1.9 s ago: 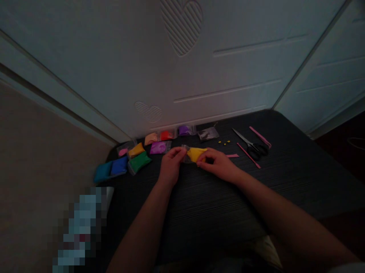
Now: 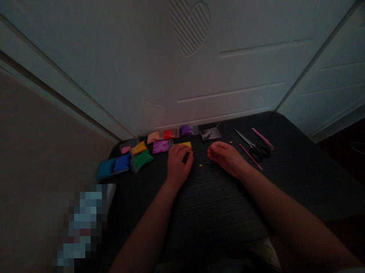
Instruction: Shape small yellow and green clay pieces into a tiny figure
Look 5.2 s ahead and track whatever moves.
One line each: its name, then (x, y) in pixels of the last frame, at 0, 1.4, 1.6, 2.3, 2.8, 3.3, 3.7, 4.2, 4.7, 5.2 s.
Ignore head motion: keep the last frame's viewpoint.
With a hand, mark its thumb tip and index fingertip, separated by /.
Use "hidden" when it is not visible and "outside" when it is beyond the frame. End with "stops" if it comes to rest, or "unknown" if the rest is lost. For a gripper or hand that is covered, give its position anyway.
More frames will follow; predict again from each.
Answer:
small yellow clay piece: (201, 165) (200, 164) (202, 163) (205, 165) (202, 163) (206, 167) (206, 168) stops
left hand: (192, 154)/(193, 150) (200, 167)/(202, 164) (201, 166)/(203, 164) (204, 167)/(204, 166) (201, 165)/(201, 162) (205, 168)/(205, 164) (206, 170)/(206, 166) stops
right hand: (212, 147)/(211, 149) (209, 165)/(208, 163) (209, 166)/(207, 164) (210, 169)/(207, 167) (209, 171)/(209, 167) (208, 174)/(208, 171) stops

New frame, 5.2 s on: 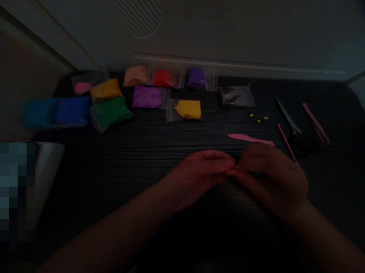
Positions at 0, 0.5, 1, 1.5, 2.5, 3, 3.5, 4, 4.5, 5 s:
small yellow clay piece: (233, 164) (233, 163) (232, 163) (232, 162) (230, 161) (203, 134) (206, 138) (207, 139) (212, 145) (218, 149)
tiny dark green clay piece: hidden hidden hidden hidden hidden hidden (219, 161) (218, 161) (224, 156) (225, 155)
left hand: (231, 164)/(233, 161) (230, 163)/(234, 162) (229, 162)/(233, 160) (229, 163)/(232, 160) (227, 162)/(230, 156) (202, 137)/(203, 130) (205, 141)/(206, 132) (206, 142)/(204, 136) (212, 148)/(209, 140) (218, 152)/(214, 145)
right hand: (232, 173)/(236, 172) (231, 173)/(236, 169) (232, 177)/(235, 173) (232, 176)/(235, 171) (237, 175)/(233, 170) (236, 159)/(229, 154) (227, 167)/(221, 162) (225, 166)/(219, 162) (230, 162)/(224, 159) (231, 160)/(226, 157)

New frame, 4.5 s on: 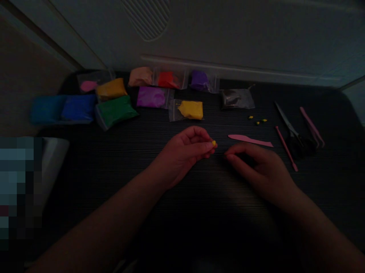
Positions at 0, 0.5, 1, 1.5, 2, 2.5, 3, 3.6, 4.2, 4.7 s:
small yellow clay piece: (214, 143) (220, 147) (220, 148) (220, 147) (219, 148) (224, 152) stops
left hand: (213, 146)/(211, 139) (219, 150)/(216, 143) (220, 151)/(216, 144) (217, 150)/(215, 143) (217, 149)/(216, 143) (223, 154)/(225, 148) (224, 155)/(225, 148) stops

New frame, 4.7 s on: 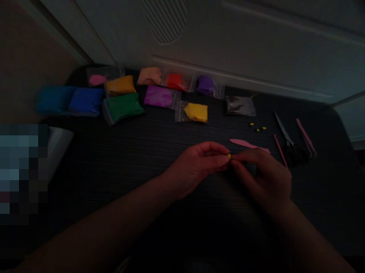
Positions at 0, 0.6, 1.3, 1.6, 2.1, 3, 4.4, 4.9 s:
right hand: (235, 166)/(233, 162) (235, 167)/(232, 153) (236, 166)/(236, 156) (234, 166)/(233, 159) (234, 168)/(232, 161) stops

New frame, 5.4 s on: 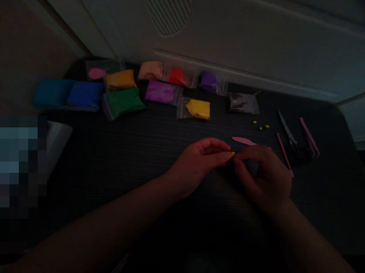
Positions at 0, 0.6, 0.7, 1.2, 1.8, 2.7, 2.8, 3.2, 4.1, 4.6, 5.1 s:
small yellow clay piece: (233, 153) (234, 153) (233, 153) (234, 153) (235, 156) (241, 155) (240, 155) (237, 156) stops
left hand: (233, 155)/(231, 150) (232, 154)/(231, 149) (233, 154)/(231, 149) (233, 155)/(231, 149) (234, 156)/(232, 149) (234, 161)/(234, 153) (235, 163)/(235, 155) (233, 161)/(236, 155) (231, 159)/(233, 155) (231, 159)/(235, 154) (234, 158)/(232, 151)
right hand: (236, 163)/(237, 160) (237, 162)/(238, 159) (237, 162)/(238, 160) (237, 162)/(238, 159) (249, 160)/(246, 151) (246, 161)/(244, 155) (245, 161)/(243, 155) (242, 162)/(241, 155) stops

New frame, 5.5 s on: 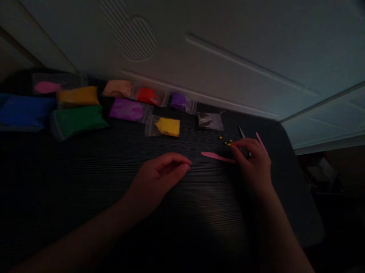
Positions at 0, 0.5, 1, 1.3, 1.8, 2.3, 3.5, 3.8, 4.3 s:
bag of yellow clay: (166, 127) (166, 127) (166, 127) (166, 127) (169, 133) (166, 144) (166, 144) (170, 147) (173, 147)
small yellow clay piece: (231, 143) (220, 143) stops
left hand: (189, 167)/(191, 165) (189, 167)/(191, 167) (179, 162)/(184, 156) (166, 147)/(170, 128) (175, 147)/(168, 133) (161, 161)/(165, 149) (171, 143)/(171, 145) (177, 159)/(177, 165) (163, 140)/(168, 142)
right hand: (233, 147)/(231, 145) (224, 146)/(223, 143) (239, 144)/(237, 139) (241, 143)/(238, 140) (237, 151)/(230, 145) (232, 179)/(222, 173) (191, 153)/(180, 158) (196, 153)/(185, 159) (190, 158)/(188, 165)

